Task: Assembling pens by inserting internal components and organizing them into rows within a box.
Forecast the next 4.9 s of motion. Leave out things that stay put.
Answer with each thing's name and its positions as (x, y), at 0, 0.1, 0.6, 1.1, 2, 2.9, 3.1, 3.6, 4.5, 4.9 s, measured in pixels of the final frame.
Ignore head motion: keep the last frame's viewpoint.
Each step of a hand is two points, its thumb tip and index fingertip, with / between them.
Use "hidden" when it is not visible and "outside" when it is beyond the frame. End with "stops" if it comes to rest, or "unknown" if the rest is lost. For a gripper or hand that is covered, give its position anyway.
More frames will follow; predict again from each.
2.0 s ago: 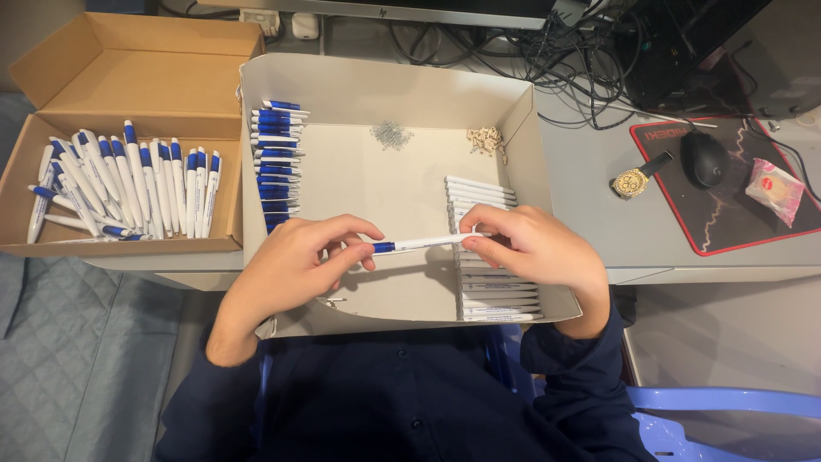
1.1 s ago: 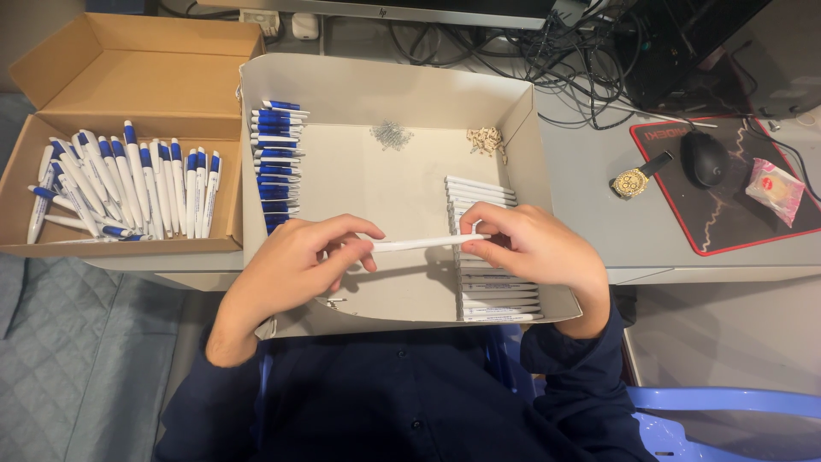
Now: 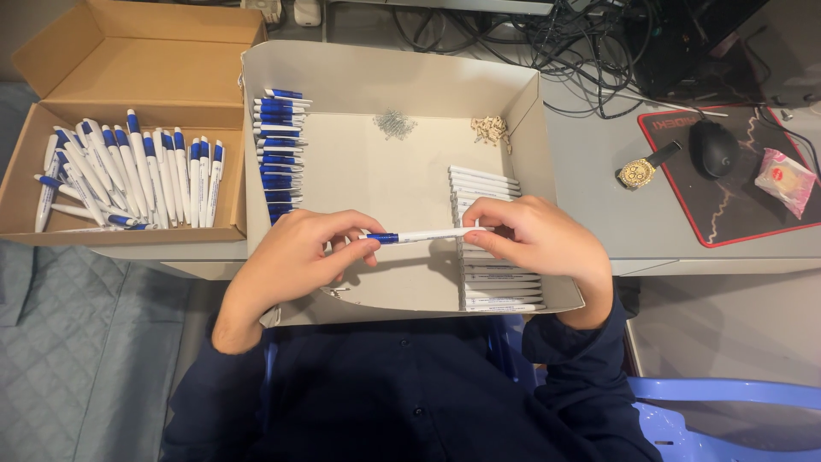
white pen barrel: (436, 234) (436, 233) (437, 237) (435, 236) (432, 221) stops
blue pen cap with white clip: (381, 237) (381, 237) (382, 245) (384, 246) (376, 222) stops
left hand: (368, 244)/(384, 239) (368, 245)/(384, 240) (368, 258)/(383, 231) (376, 259)/(395, 243) (357, 231)/(370, 217) (360, 225)/(366, 219) (360, 222)/(366, 219) (362, 221)/(374, 211) (362, 226)/(375, 213) (364, 223)/(375, 223)
right hand: (474, 231)/(469, 234) (474, 234)/(470, 233) (473, 231)/(472, 236) (479, 227)/(475, 237) (475, 216)/(467, 227) (478, 209)/(470, 216) (477, 216)/(471, 215) (477, 212)/(474, 211) (476, 213)/(470, 220) (477, 215)/(470, 219)

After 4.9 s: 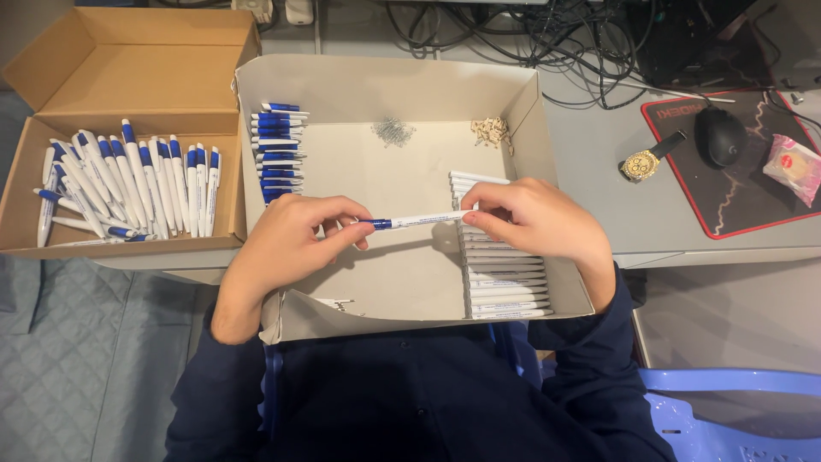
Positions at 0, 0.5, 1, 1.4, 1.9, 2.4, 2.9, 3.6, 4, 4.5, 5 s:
left hand: (360, 228)/(371, 227) (361, 222)/(367, 239) (366, 235)/(376, 211) (362, 230)/(374, 214) (361, 225)/(375, 223) (359, 223)/(374, 230) (360, 224)/(375, 230) (362, 225)/(380, 225) (365, 226)/(377, 218) (367, 238)/(368, 224) (366, 231)/(370, 229)

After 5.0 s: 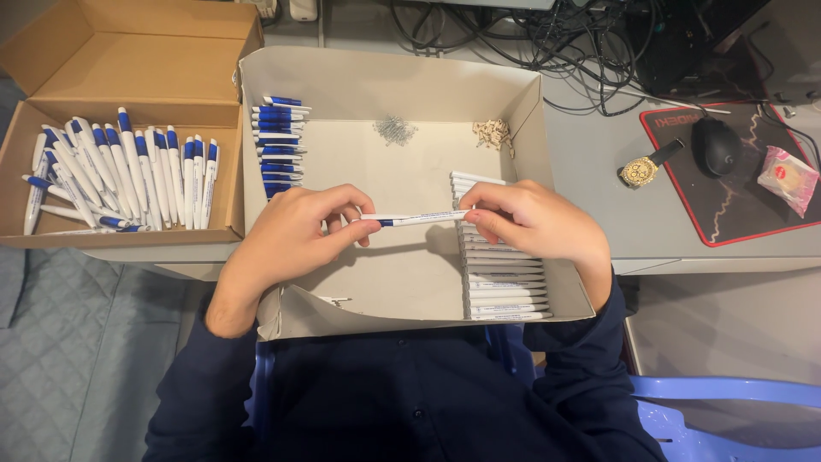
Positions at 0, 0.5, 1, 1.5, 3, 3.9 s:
white pen barrel: (431, 217) (432, 215) (434, 199) (432, 211) (431, 224) (433, 226)
blue pen cap with white clip: (378, 221) (382, 218) (369, 188) (351, 197) hidden (496, 97)
left hand: (367, 225)/(370, 223) (362, 212)/(365, 232) (357, 201)/(362, 196) (341, 206)/(351, 192) (493, 88)/(482, 78) (462, 80)/(481, 84)

